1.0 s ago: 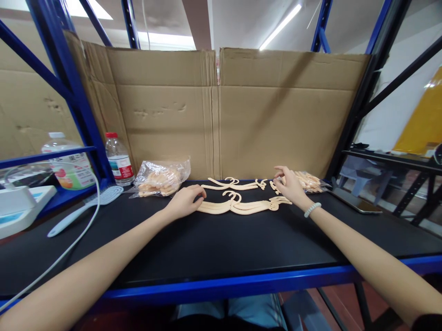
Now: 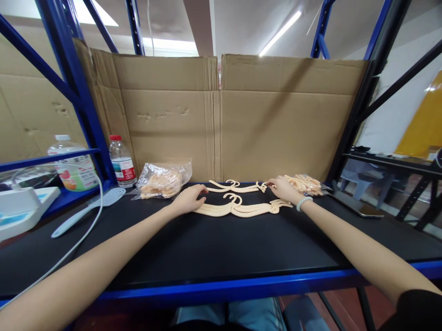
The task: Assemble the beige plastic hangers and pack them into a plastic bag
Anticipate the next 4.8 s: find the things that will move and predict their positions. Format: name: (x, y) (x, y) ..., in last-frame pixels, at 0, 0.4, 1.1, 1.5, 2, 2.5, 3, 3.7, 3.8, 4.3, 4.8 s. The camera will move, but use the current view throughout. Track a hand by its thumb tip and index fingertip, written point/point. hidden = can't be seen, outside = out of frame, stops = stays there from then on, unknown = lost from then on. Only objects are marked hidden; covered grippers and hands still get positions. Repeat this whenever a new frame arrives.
beige plastic hanger body: (231, 189) (230, 189) (231, 177) (227, 178) (225, 188) (227, 192) (228, 194) (229, 194) (229, 194) (228, 189) (226, 186)
beige hanger end piece: (263, 188) (263, 187) (268, 175) (270, 180) (270, 190) (272, 187) stops
left hand: (204, 198)/(207, 194) (211, 194)/(214, 191) (213, 181)/(215, 182) (207, 189)/(211, 187) (206, 200)/(209, 198) (206, 202)/(210, 201) (208, 201)/(211, 201) (208, 203)/(212, 202) (207, 203)/(212, 202) (208, 202)/(212, 202) (211, 203)/(213, 200)
right hand: (271, 185)/(266, 186) (267, 188)/(263, 192) (270, 173)/(266, 173) (271, 174)/(271, 175) (265, 188)/(265, 190) (264, 198)/(265, 194) (264, 200)/(266, 199) (261, 197)/(267, 195) (261, 196)/(267, 195) stops

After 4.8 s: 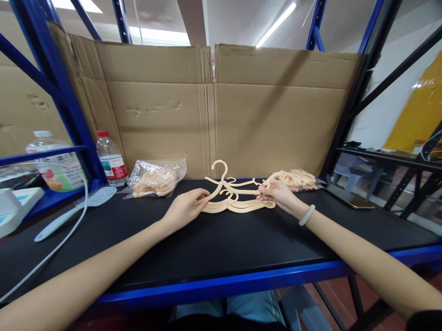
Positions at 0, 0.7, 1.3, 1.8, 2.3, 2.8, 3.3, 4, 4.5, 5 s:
beige plastic hanger body: (222, 183) (225, 190) (225, 200) stops
beige hanger end piece: (269, 183) (270, 187) (274, 197) stops
left hand: (207, 201)/(209, 197) (200, 202)/(201, 200) (200, 207)/(199, 208) (202, 214)/(202, 214) (198, 209)/(199, 211) (198, 211)/(203, 205) (203, 211)/(208, 203) (203, 204)/(206, 203) stops
right hand: (256, 189)/(262, 189) (267, 183)/(267, 185) (278, 199)/(279, 199) (280, 204)/(283, 202) (279, 204)/(282, 201) (277, 202)/(278, 199) (272, 186)/(274, 189) (272, 185)/(273, 188) (271, 188)/(272, 190) (270, 186)/(270, 190)

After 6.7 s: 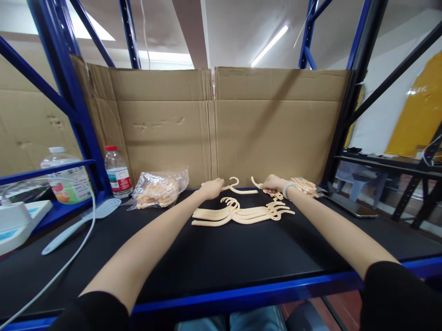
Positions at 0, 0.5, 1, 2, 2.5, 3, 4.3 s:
beige plastic hanger body: (230, 188) (224, 198) (221, 200) (225, 203) stops
left hand: (223, 188)/(222, 188) (216, 208)/(218, 204) (215, 210)/(217, 205) (218, 212)/(220, 208) stops

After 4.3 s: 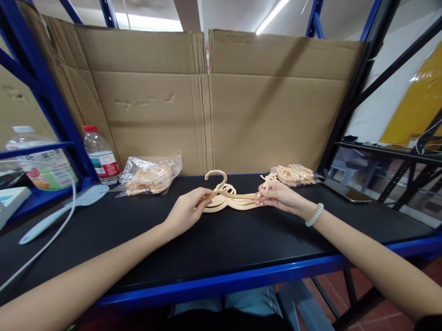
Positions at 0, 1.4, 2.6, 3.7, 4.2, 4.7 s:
beige plastic hanger body: (219, 190) (223, 196) (222, 187) (222, 187) (222, 192) (227, 188)
beige hanger end piece: (266, 187) (272, 187) (266, 180) (257, 181) hidden hidden
left hand: (210, 199)/(214, 197) (214, 209)/(217, 203) (213, 205)/(214, 193) (213, 205)/(213, 193) (209, 211)/(208, 197) (216, 202)/(216, 191)
right hand: (259, 192)/(262, 194) (276, 184)/(276, 184) (270, 179)/(255, 173) (255, 177)/(247, 178) (254, 195)/(249, 193) (260, 200)/(253, 189)

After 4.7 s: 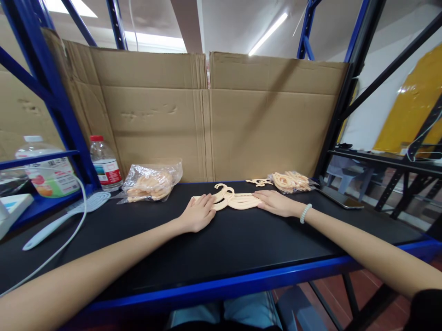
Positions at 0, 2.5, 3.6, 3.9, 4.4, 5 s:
beige plastic hanger: (228, 204) (229, 197) (228, 197) (228, 197) (228, 197) (234, 194)
beige hanger end piece: (263, 182) (263, 182) (261, 181) (261, 169) (205, 206) (189, 194)
left hand: (216, 208)/(215, 197) (219, 219)/(221, 202) (217, 226)/(226, 224) (222, 226)/(229, 223) (222, 210)/(219, 213) (205, 199)/(203, 199)
right hand: (258, 206)/(252, 196) (244, 197)/(242, 186) (263, 179)/(261, 182) (263, 166)/(260, 166) (223, 210)/(223, 207) (243, 199)/(245, 199)

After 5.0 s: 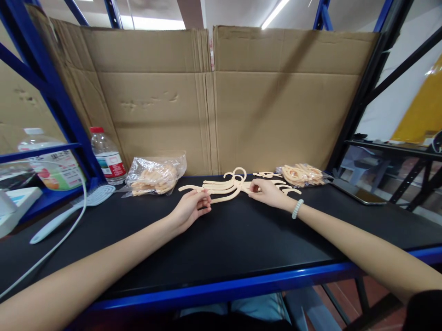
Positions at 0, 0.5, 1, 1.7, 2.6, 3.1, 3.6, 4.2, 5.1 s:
beige plastic hanger: (241, 188) (254, 182) (256, 182) (252, 184) (253, 181) (259, 178) (243, 206) (242, 205) (242, 200)
beige hanger end piece: (193, 188) (191, 186) (198, 188) (199, 189) (192, 188) (195, 192) (185, 215) (184, 213) (187, 207)
left hand: (210, 193)/(208, 194) (209, 192)/(210, 191) (215, 196)/(211, 197) (213, 202)/(207, 199) (211, 199)/(203, 195) (216, 200)/(218, 199) (238, 239)/(244, 231) (237, 238)/(243, 222) (236, 237)/(241, 219)
right hand: (250, 193)/(252, 194) (252, 188)/(248, 188) (252, 184)/(249, 187) (250, 188)/(244, 188) (247, 185)/(246, 186) (255, 175)/(259, 172) (243, 202)/(242, 193) (281, 209)/(273, 203) (245, 201)/(239, 186)

